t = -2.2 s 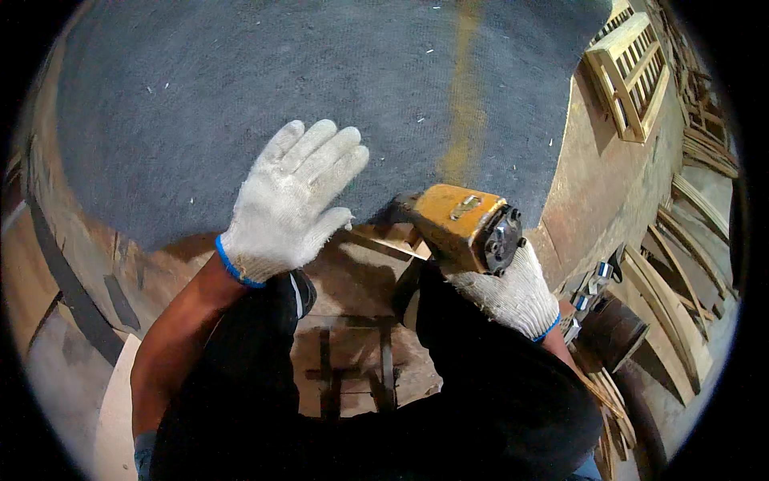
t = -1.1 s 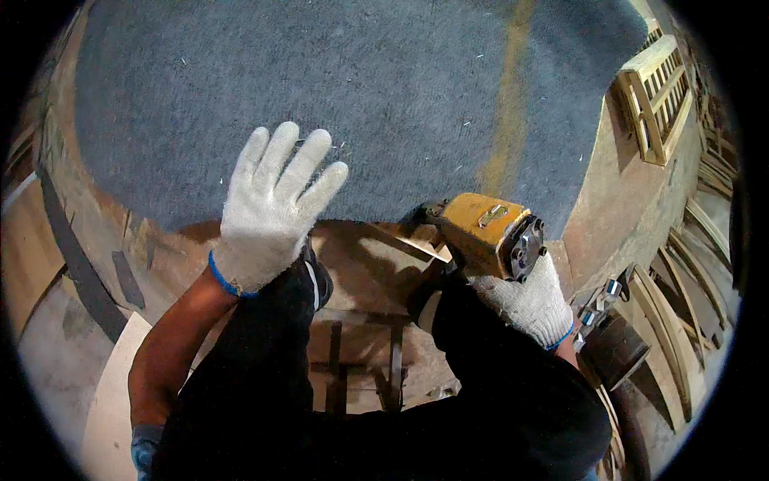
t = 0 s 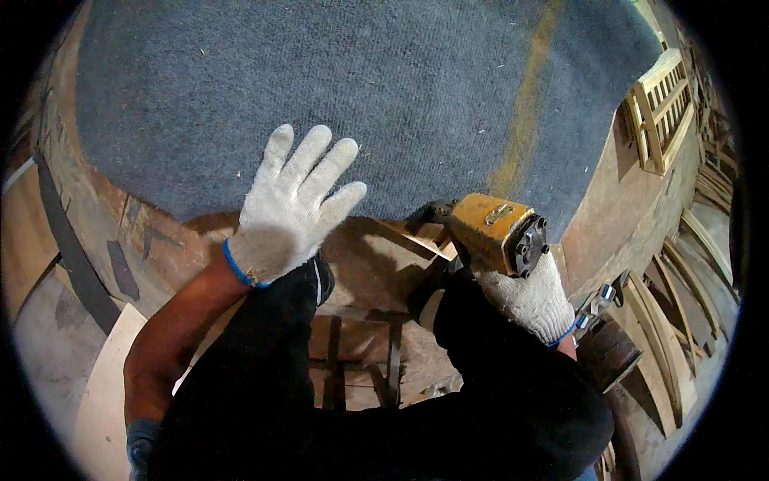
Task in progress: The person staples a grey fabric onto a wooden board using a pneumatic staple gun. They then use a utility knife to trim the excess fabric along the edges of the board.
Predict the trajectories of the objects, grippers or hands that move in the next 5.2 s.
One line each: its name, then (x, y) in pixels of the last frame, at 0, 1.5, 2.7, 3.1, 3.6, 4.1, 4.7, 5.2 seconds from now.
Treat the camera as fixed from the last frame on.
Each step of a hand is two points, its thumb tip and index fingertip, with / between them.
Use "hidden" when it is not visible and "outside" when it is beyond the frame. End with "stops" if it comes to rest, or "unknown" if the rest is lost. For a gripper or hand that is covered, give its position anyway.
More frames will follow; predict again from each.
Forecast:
yellow pneumatic staple gun: (495, 234) (492, 234) (475, 239) (541, 129) (507, 44) (502, 175) (513, 155) (524, 57)
left hand: (322, 210)/(354, 191) (384, 225)/(413, 189) (450, 3)/outside outside outside outside outside outside
right hand: (475, 271)/(482, 241) (472, 269)/(477, 244) (464, 274)/(464, 249) (527, 177)/(520, 160) (510, 88)/(510, 91) (488, 215)/(494, 207) (491, 194)/(486, 168) (509, 96)/(509, 79)

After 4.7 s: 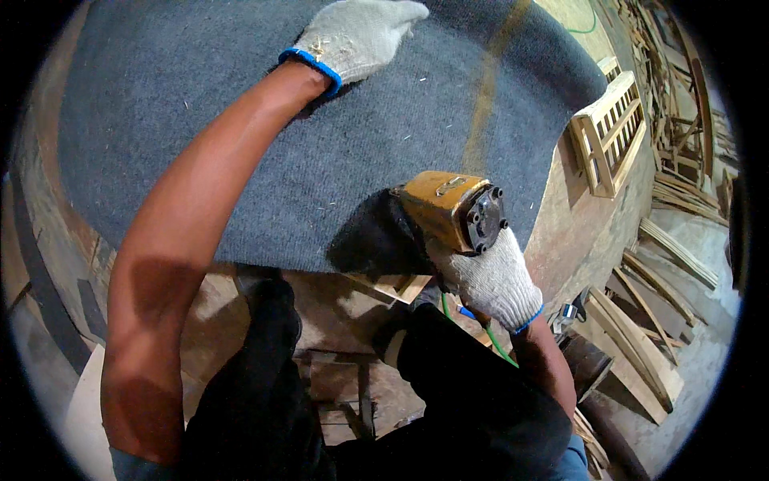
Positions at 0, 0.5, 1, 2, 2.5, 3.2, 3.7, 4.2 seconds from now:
yellow pneumatic staple gun: (451, 214) (459, 132) (424, 73) (385, 199) (375, 199) (365, 11) (347, 84) (343, 214)
left hand: (398, 27)/(409, 11) (350, 21)/(355, 4) (348, 6)/outside (340, 13)/outside (289, 118)/(285, 49) (274, 16)/outside (276, 6)/outside (273, 5)/outside
right hand: (432, 250)/(428, 227) (444, 171)/(446, 151) (407, 115)/(424, 121) (386, 247)/(396, 226) (369, 243)/(383, 221) (348, 54)/(369, 68) (341, 146)/(359, 150) (333, 272)/(350, 239)

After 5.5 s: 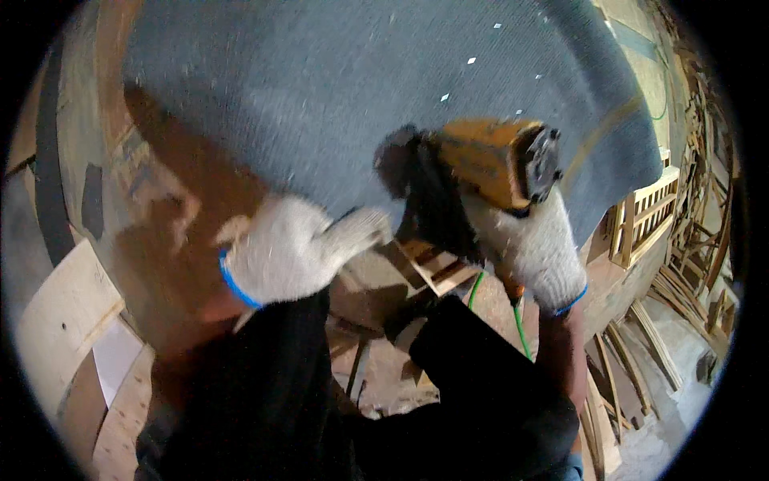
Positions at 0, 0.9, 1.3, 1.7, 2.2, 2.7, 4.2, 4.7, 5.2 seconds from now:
yellow pneumatic staple gun: (495, 168) (477, 168) (473, 170) (430, 228) (403, 246) (403, 244) (413, 246) (455, 4) outside
grey fabric with yellow stripe: (390, 90) (390, 99) (399, 93) (392, 93) (383, 61) stops
left hand: (365, 246)/(374, 224) (328, 197)/(333, 193) (328, 191)/(320, 188) (326, 227)/(342, 186) (317, 225)/(324, 211) (386, 38)/outside outside outside outside
right hand: (475, 203)/(471, 175) (444, 199)/(452, 183) (450, 217)/(455, 186) (425, 276)/(428, 239) (415, 285)/(422, 249) (411, 286)/(418, 247) (419, 285)/(424, 257) (448, 58)/(445, 56) outside

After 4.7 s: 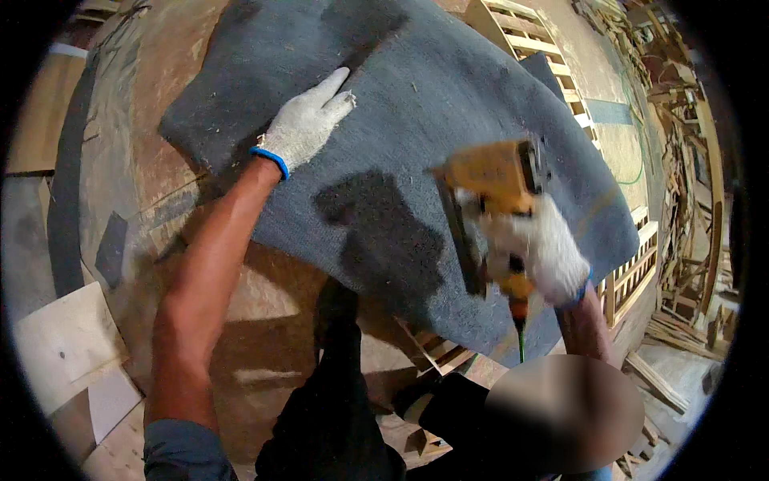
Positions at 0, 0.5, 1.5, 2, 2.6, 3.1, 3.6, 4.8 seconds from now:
yellow pneumatic staple gun: (493, 186) (424, 63) (316, 195) (305, 217) (340, 193) (305, 216) (461, 225) (515, 145)
grey fabric with yellow stripe: (402, 162) (402, 162) (402, 162) (402, 162) (377, 139) (378, 140) (396, 156) (396, 156)
left hand: (348, 99)/(341, 72) (337, 87)/(347, 77) (326, 90)/(330, 77) (299, 116)/(304, 99) (256, 221)/(266, 218) (270, 222)/(282, 212) (338, 278)/(330, 242) (434, 61)/(438, 51)
right hand: (486, 230)/(481, 221) (416, 96)/(429, 100) (315, 242)/(336, 231) (306, 249)/(325, 242) (333, 251)/(359, 247) (310, 263)/(322, 248) (446, 264)/(453, 269) (503, 176)/(509, 195)

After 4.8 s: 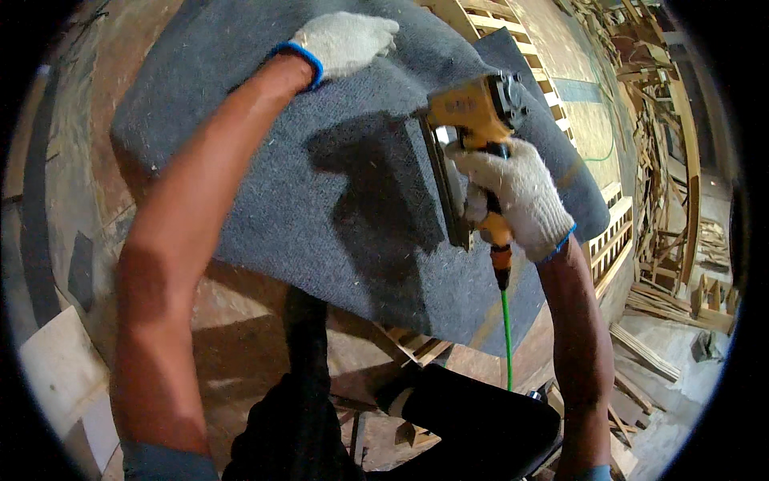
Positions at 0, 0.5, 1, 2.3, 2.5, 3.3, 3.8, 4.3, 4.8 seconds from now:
yellow pneumatic staple gun: (475, 126) (420, 86) (366, 186) (359, 237) (347, 244) (340, 280) (503, 223) (487, 141) (492, 139)
grey fabric with yellow stripe: (361, 156) (361, 156) (361, 156) (335, 158) (338, 155) (363, 173) stops
left hand: (384, 43)/(388, 32) (373, 26)/(382, 15) (380, 18)/(384, 20) (278, 265)/(281, 258) (279, 268)/(282, 263) (277, 304)/(276, 299) (410, 196)/(423, 154) (413, 91)/(432, 69) (415, 86)/(430, 66)
right hand: (463, 162)/(471, 182) (408, 122)/(421, 132) (360, 236)/(376, 232) (345, 287)/(363, 279) (342, 287)/(354, 267) (349, 321)/(355, 297) (487, 248)/(485, 253) (470, 174)/(475, 190) (474, 173)/(481, 185)

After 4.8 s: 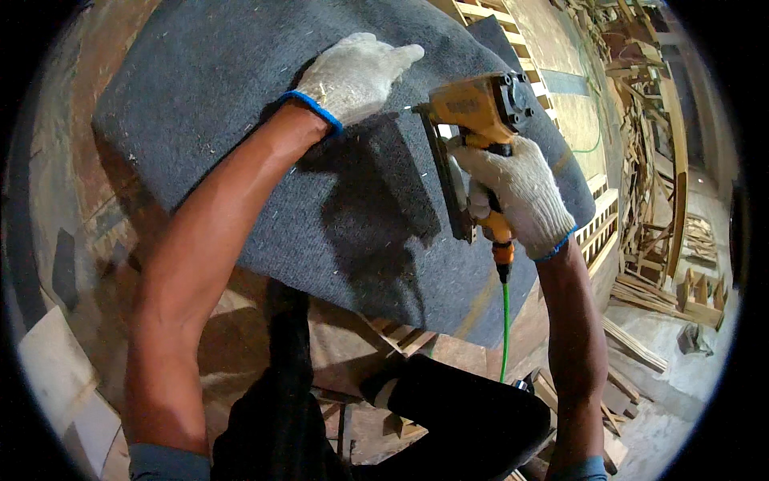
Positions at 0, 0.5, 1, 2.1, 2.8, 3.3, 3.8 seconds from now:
yellow pneumatic staple gun: (478, 123) (475, 106) (433, 175) (407, 294) (399, 285) (347, 309) (465, 356)
left hand: (398, 70)/(414, 49) (391, 66)/(413, 49) (395, 69)/(412, 53) (273, 299)/(279, 289) (281, 290)/(280, 280) (280, 280)/(282, 281) (272, 271)/(290, 273)
right hand: (459, 158)/(467, 171) (457, 133)/(466, 151) (420, 222)/(425, 225) (393, 341)/(392, 309) (389, 332)/(389, 301) (364, 343)/(360, 311) (469, 379)/(470, 371)

